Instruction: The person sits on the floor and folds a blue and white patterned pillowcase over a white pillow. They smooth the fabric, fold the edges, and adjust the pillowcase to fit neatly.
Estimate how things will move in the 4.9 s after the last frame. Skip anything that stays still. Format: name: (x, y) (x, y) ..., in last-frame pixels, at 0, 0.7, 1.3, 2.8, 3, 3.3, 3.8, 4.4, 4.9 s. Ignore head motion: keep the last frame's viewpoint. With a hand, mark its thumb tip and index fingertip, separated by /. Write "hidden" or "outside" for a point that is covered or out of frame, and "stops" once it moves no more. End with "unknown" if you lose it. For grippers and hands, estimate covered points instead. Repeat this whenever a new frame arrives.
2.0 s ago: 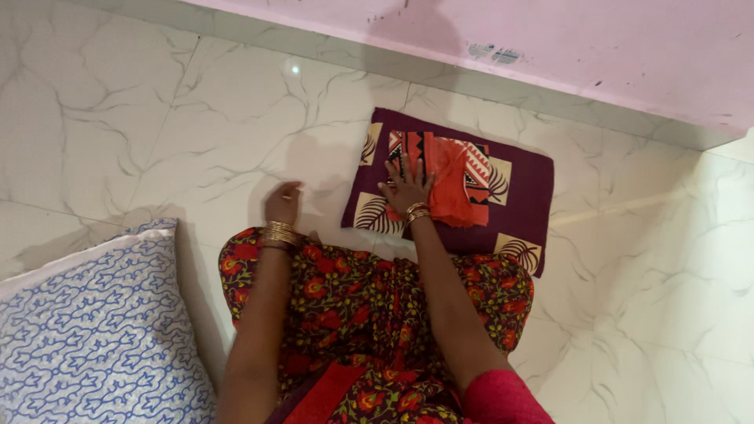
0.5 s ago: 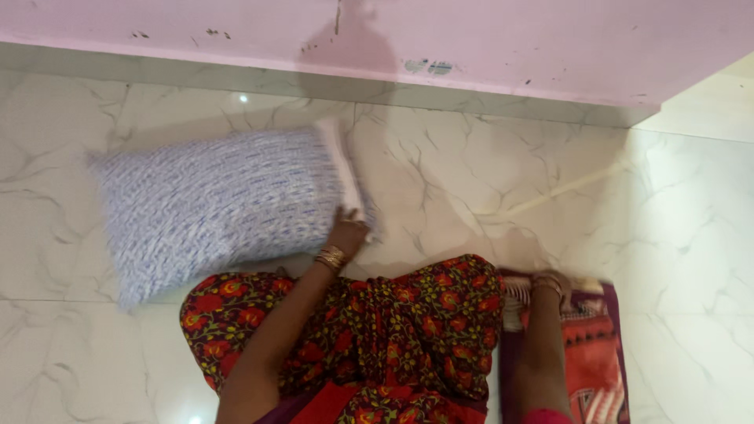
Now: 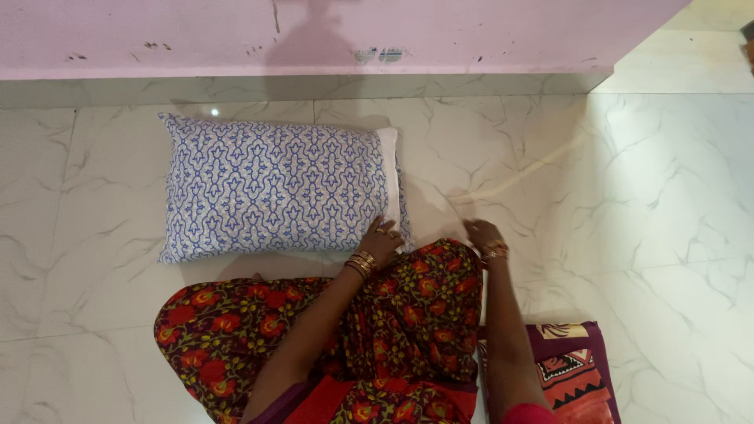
blue and white patterned pillowcase: (277, 188) (256, 188) (271, 188) (274, 182) (278, 180) (243, 178) (274, 197) (255, 201) (264, 205)
white pillow: (389, 179) (373, 189) (385, 186) (391, 180) (394, 177) (352, 220) (383, 180) (387, 187) (393, 200)
stack of folded purple and orange cloths: (560, 383) (555, 383) (557, 365) (553, 344) stops
left hand: (394, 249)/(398, 238) (296, 208)/(263, 183) (311, 214)/(287, 199) (296, 220)/(288, 217) (293, 219)/(287, 217) (282, 230)/(271, 227) (338, 198)/(330, 198) (334, 121)/(324, 133) (349, 144)/(340, 150)
right hand: (463, 220)/(468, 232) (482, 314)/(482, 305) (505, 261)/(507, 264) (425, 194)/(429, 198) (433, 190)/(437, 195) (471, 191)/(471, 194) (386, 167)/(400, 161) (386, 162)/(391, 157) (389, 158)/(387, 153)

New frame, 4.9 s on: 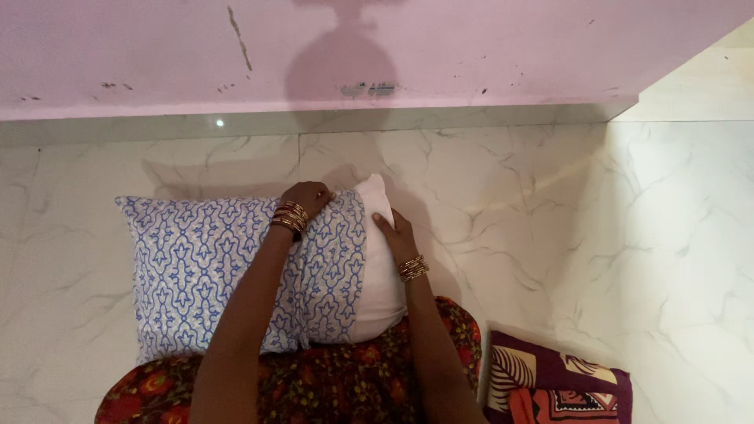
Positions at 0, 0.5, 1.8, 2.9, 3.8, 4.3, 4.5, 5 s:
blue and white patterned pillowcase: (236, 269) (238, 263) (240, 253) (241, 255) (233, 255) stops
white pillow: (379, 265) (376, 259) (365, 237) (364, 237) (363, 238) (364, 240) (360, 236) (359, 246)
left hand: (333, 195)/(324, 199) (322, 194)/(317, 192) (311, 277)/(300, 257) (301, 304)/(297, 292) (260, 314)/(244, 307) (268, 292)/(253, 293) (248, 289)/(236, 295) (256, 281)/(240, 287)
right hand: (375, 217)/(375, 207) (385, 210)/(384, 199) (390, 216)/(403, 200) (374, 304)/(372, 279) (400, 287)/(405, 267) (344, 301)/(343, 280) (365, 289)/(360, 279) (350, 308)/(360, 302)

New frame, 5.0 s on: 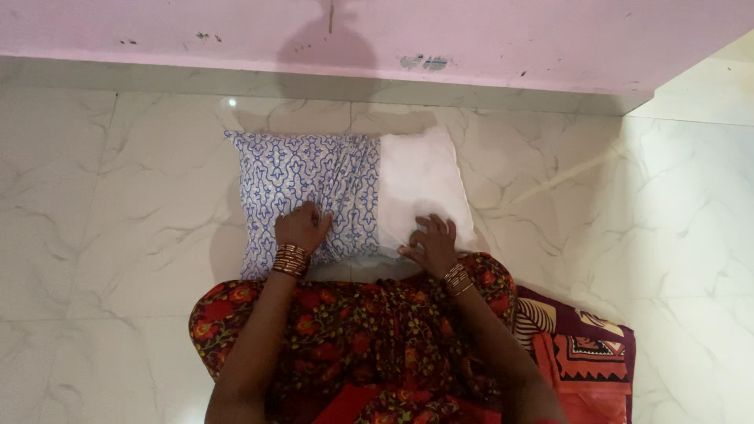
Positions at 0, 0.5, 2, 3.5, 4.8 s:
blue and white patterned pillowcase: (309, 194) (306, 197) (301, 215) (293, 207) (317, 179)
white pillow: (422, 192) (413, 202) (406, 227) (400, 201) (423, 174)
left hand: (329, 217)/(312, 223) (327, 184)/(317, 185) (255, 153)/(252, 155) (313, 180)/(308, 168) (331, 230)/(333, 218)
right hand: (407, 248)/(416, 243) (389, 146)/(389, 138) (405, 205)/(414, 211) (377, 229)/(388, 202) (423, 226)/(420, 207)

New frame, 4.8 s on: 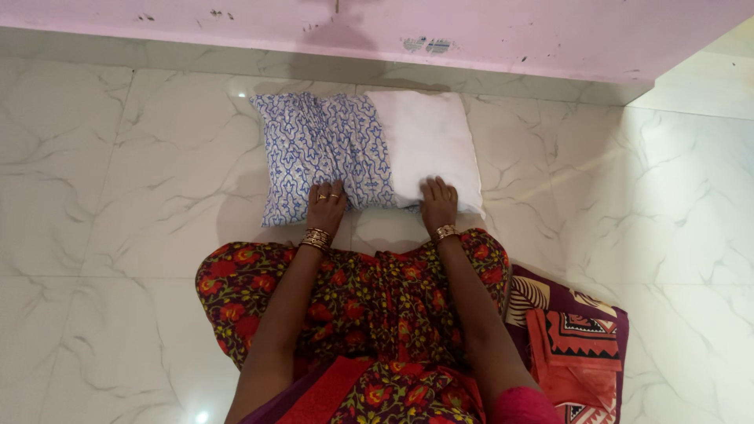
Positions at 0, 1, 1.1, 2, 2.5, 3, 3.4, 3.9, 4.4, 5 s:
blue and white patterned pillowcase: (324, 153) (341, 155) (341, 154) (372, 172) (342, 147) (354, 146) (352, 139) (334, 158) (334, 156) (295, 199)
white pillow: (426, 150) (446, 151) (448, 150) (475, 144) (455, 148) (460, 149) (459, 149) (452, 162) (448, 158) (415, 172)
left hand: (337, 203)/(339, 191) (341, 212)/(339, 194) (348, 214)/(344, 199) (336, 213)/(330, 227) (266, 173)/(262, 169) (312, 194)/(307, 183) (284, 179)/(284, 181) (256, 183)/(251, 180) (302, 145)/(300, 137) (281, 134)/(295, 114)
right hand: (426, 201)/(423, 182) (429, 208)/(435, 188) (427, 206)/(431, 191) (474, 192)/(478, 191) (435, 197)/(441, 189) (436, 204)/(433, 176) (455, 191)/(452, 185) (459, 209)/(457, 203) (416, 159)/(415, 147) (350, 204)/(348, 182)

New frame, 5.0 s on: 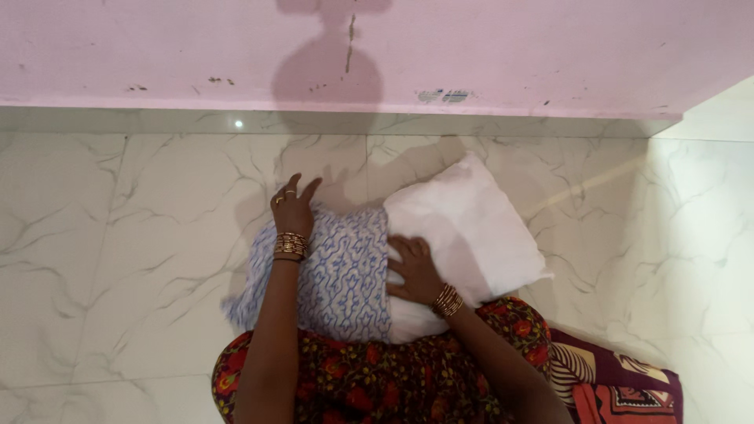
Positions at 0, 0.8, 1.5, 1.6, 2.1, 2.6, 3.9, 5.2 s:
blue and white patterned pillowcase: (320, 273) (321, 269) (314, 258) (315, 259) (313, 260) (320, 250) (322, 250) (312, 259)
white pillow: (454, 245) (453, 249) (461, 252) (460, 251) (462, 247) (468, 239) (474, 226) (485, 233)
left hand: (302, 202)/(317, 181) (288, 207)/(285, 204) (303, 209)/(312, 181) (311, 214)/(321, 188) (287, 202)/(287, 204) (289, 204)/(289, 202) (320, 230)/(302, 205) (401, 299)/(378, 266)
right hand: (383, 282)/(380, 256) (388, 203)/(397, 202) (424, 189)/(427, 190) (413, 193)/(414, 189) (405, 192)/(410, 194) (442, 172)/(447, 172) (417, 207)/(432, 178) (445, 287)/(431, 260)

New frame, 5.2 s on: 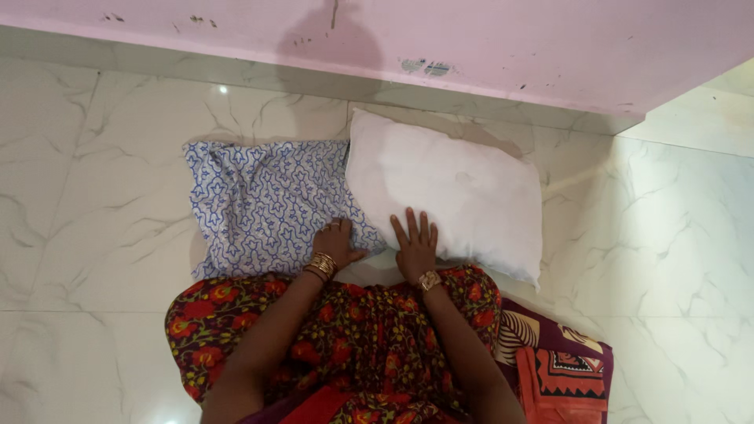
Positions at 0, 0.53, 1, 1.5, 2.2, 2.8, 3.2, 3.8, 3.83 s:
blue and white patterned pillowcase: (279, 206) (292, 202) (291, 193) (288, 193) (235, 180) (234, 196) (239, 214) (266, 216) (270, 217)
white pillow: (448, 194) (475, 216) (490, 211) (493, 207) (479, 194) (448, 249) (440, 259) (462, 307) (462, 307)
left hand: (363, 252)/(345, 220) (347, 260)/(335, 231) (302, 249)/(291, 232) (339, 251)/(345, 230) (286, 220)/(267, 215) (284, 209)/(279, 203) (327, 231)/(322, 223) (324, 237)/(324, 217) (317, 236)/(314, 215)
right hand: (406, 244)/(394, 215) (421, 230)/(412, 200) (446, 224)/(445, 192) (424, 225)/(414, 194) (418, 219)/(410, 198) (377, 253)/(369, 235) (349, 253)/(345, 228) (365, 219)/(358, 201) (373, 215)/(367, 198)

